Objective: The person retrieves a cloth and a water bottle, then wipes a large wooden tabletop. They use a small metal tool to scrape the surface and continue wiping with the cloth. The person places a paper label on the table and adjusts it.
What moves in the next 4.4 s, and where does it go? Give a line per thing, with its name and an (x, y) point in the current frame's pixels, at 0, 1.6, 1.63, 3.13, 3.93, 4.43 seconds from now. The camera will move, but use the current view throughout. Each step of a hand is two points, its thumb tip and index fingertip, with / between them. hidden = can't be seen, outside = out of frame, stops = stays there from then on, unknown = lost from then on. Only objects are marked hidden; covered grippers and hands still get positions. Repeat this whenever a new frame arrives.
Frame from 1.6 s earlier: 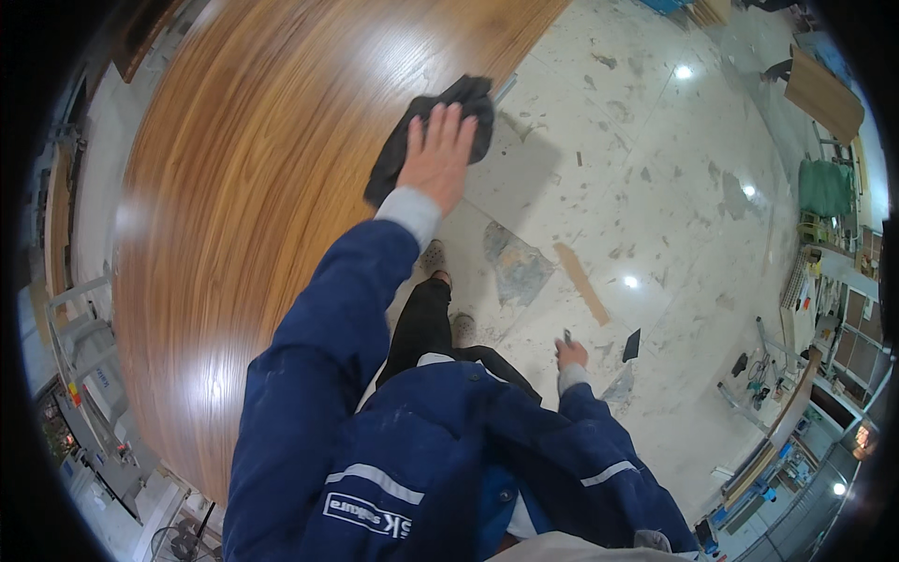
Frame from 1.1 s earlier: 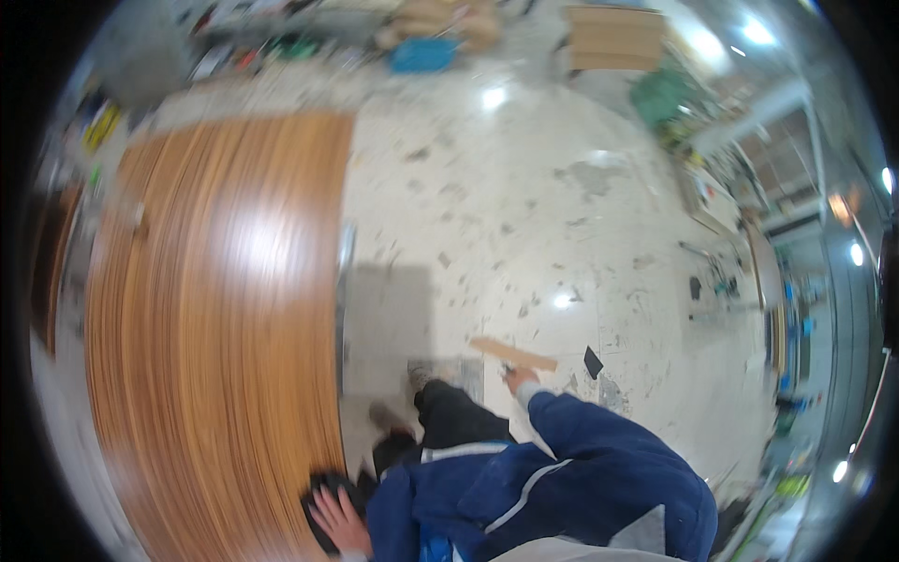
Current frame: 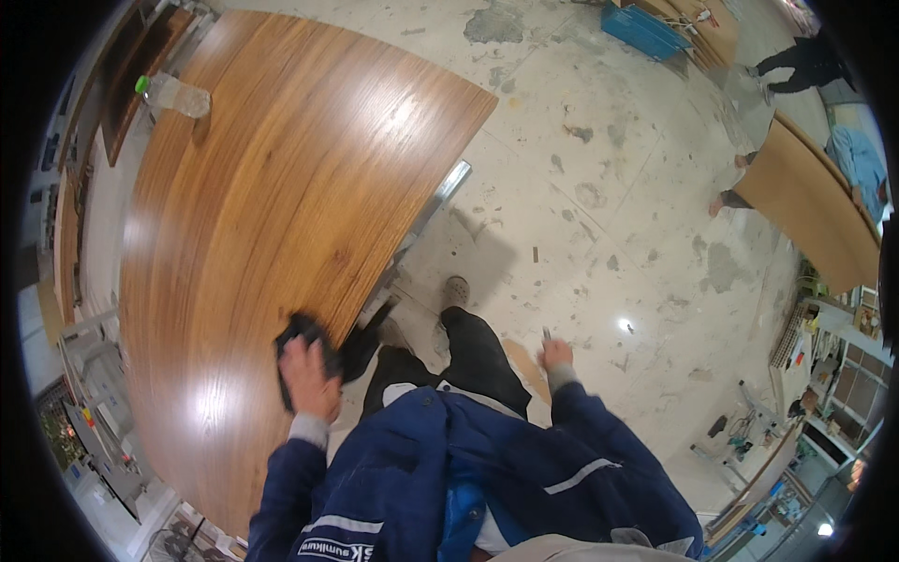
black cloth: (312, 351) (208, 397) (208, 397) (349, 223) (238, 360) (206, 380)
small metal scraper blade: (546, 336) (456, 335) (453, 329) (508, 377) (494, 183) (352, 342)
left hand: (336, 373)/(314, 340) (356, 384)/(323, 353) (356, 390)/(323, 359) (375, 247)/(355, 206) (275, 374)/(246, 353) (216, 378)/(196, 365)
right hand: (540, 338)/(542, 347) (448, 353)/(450, 345) (448, 346)/(449, 331) (507, 386)/(508, 373) (490, 209)/(500, 184) (368, 362)/(349, 342)

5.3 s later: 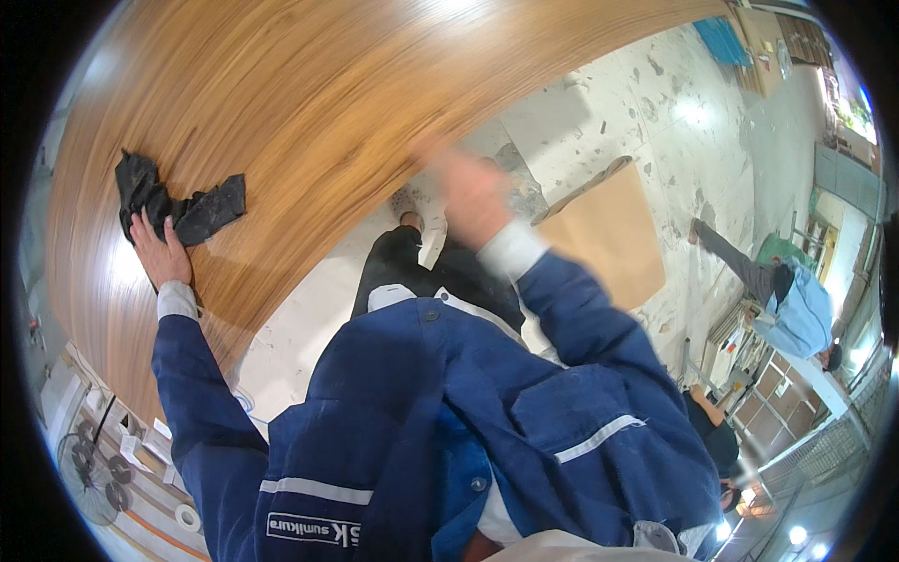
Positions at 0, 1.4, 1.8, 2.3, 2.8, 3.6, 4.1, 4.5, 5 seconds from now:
black cloth: (166, 208) hidden (156, 264) (151, 260) (281, 228) (338, 227) (143, 347) stops
small metal scraper blade: hidden hidden (411, 162) (464, 143) (473, 297) (477, 260) (227, 367) (261, 377) (306, 388)
right hand: (460, 180)/(437, 151) (331, 273)/(302, 258) (375, 215)/(380, 179) (435, 171)/(431, 136) (468, 308)/(466, 308) (469, 276)/(477, 257) (284, 329)/(282, 310) (264, 341)/(247, 322) (249, 363)/(234, 350)

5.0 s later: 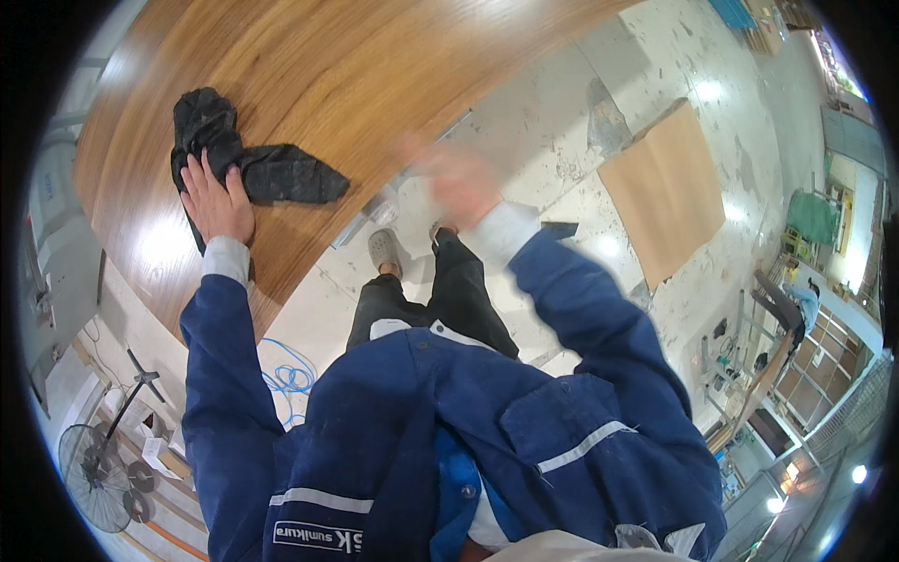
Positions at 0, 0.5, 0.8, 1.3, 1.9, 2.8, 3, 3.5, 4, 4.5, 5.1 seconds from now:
black cloth: (230, 157) (480, 66) (381, 104) (197, 211) (199, 208) (197, 208) (197, 208) (196, 209) (195, 203) (465, 51) (407, 132)
small metal scraper blade: (498, 228) (549, 245) (550, 96) (536, 79) (518, 58) (471, 104) (471, 106) (507, 170) (529, 215) (544, 247) (574, 157)
left hand: (230, 168)/(202, 149) (486, 106)/(487, 60) (372, 139)/(369, 93) (186, 222)/(163, 206) stops
right hand: (433, 173)/(415, 151) (547, 250)/(543, 242) (556, 120)/(558, 107) (465, 130)/(458, 121) (503, 88)/(504, 83) (495, 113)/(488, 102) (491, 118)/(485, 109) (474, 119)/(472, 109) (365, 216)/(362, 213) (541, 246)/(544, 252) (569, 176)/(574, 154)

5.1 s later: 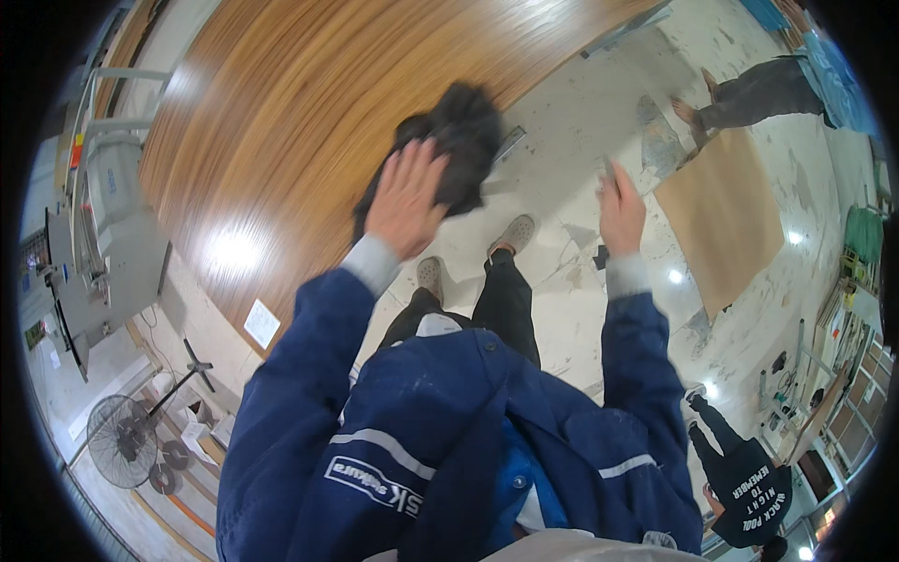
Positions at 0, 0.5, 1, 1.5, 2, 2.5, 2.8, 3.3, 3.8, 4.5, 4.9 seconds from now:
black cloth: (442, 148) (238, 261) (226, 247) (225, 245) (229, 249) (223, 249) (224, 245) (233, 248) (230, 254) (354, 236) (265, 309)
small metal scraper blade: (608, 169) (321, 322) (309, 334) (289, 363) (281, 374) hidden hidden hidden (326, 352) (435, 447) (481, 395)
left hand: (440, 205)/(439, 157) (229, 268)/(213, 248) (215, 247)/(199, 231) (213, 241)/(198, 224) (215, 239)/(199, 222) (214, 242)/(198, 224) (213, 242)/(198, 226) (210, 241)/(197, 224) (234, 259)/(218, 237) (385, 236)/(396, 205) (272, 321)/(258, 296)
right hand: (604, 187)/(609, 166) (358, 318)/(335, 300) (342, 333)/(327, 322) (323, 362)/(300, 354) (311, 373)/(289, 367) (333, 351)/(317, 339) (354, 300)/(338, 283) (309, 351)/(289, 346) (347, 368)/(337, 357) (429, 445)/(432, 454) (469, 396)/(475, 402)

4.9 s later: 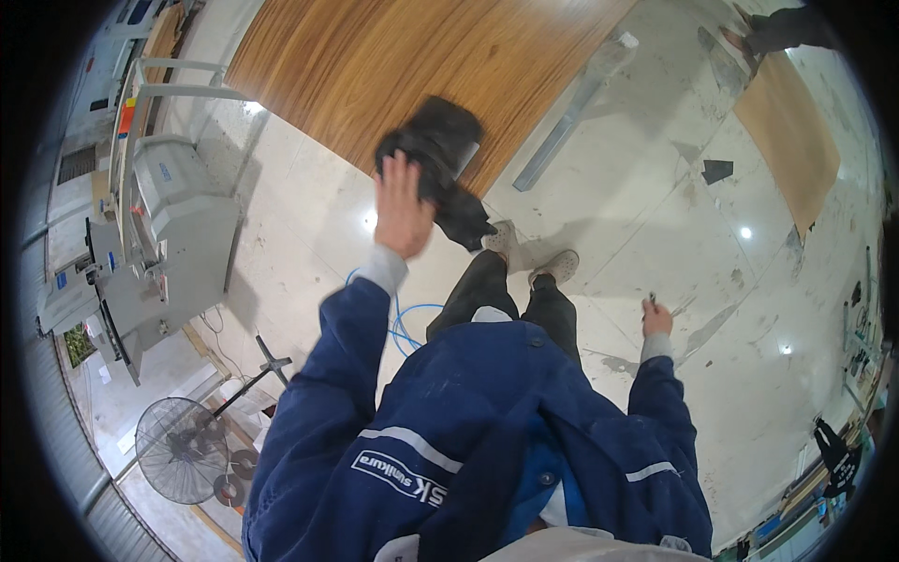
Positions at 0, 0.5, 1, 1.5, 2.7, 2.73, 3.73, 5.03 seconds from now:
black cloth: (433, 157) (522, 90) (338, 44) (309, 64) (364, 19) (365, 19) (303, 149) (303, 149)
small metal scraper blade: (653, 299) (588, 322) (511, 320) (450, 306) (386, 184) (400, 189) (448, 251) (475, 225)
left hand: (427, 196)/(410, 159) (508, 116)/(526, 79) (343, 54)/(335, 20) (413, 247)/(456, 243) (380, 15)/outside (383, 15)/outside (466, 226)/(473, 213) (487, 232)/(498, 209)
right hand: (642, 301)/(645, 311) (579, 317)/(573, 329) (504, 314)/(496, 319) (439, 310)/(440, 304) (398, 203)/(413, 190) (395, 202)/(409, 187) (440, 252)/(441, 240) (464, 229)/(461, 213)

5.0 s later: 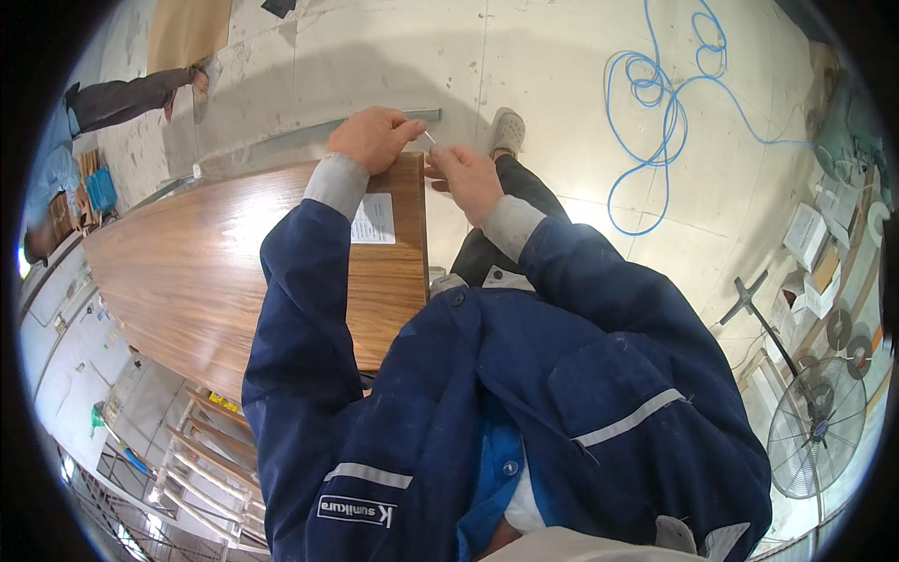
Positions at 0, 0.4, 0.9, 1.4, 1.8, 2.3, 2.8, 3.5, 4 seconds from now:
small metal scraper blade: (428, 139) (412, 139) (421, 142) (483, 130) (418, 144) (469, 161) (378, 148) (325, 144) (370, 144)
left hand: (420, 124)/(400, 129) (401, 130)/(385, 142) (417, 126)/(396, 132) (415, 160)/(419, 153) (377, 128)/(381, 123) (439, 208)/(407, 175) (375, 172)/(353, 166) (327, 165)/(328, 168) (373, 163)/(371, 167)
right hand: (438, 147)/(429, 161) (425, 140)/(422, 157) (431, 149)/(427, 168) (490, 138)/(480, 150) (458, 149)/(449, 146) (502, 174)/(502, 162) (392, 129)/(382, 128) (334, 130)/(327, 134) (377, 127)/(366, 134)

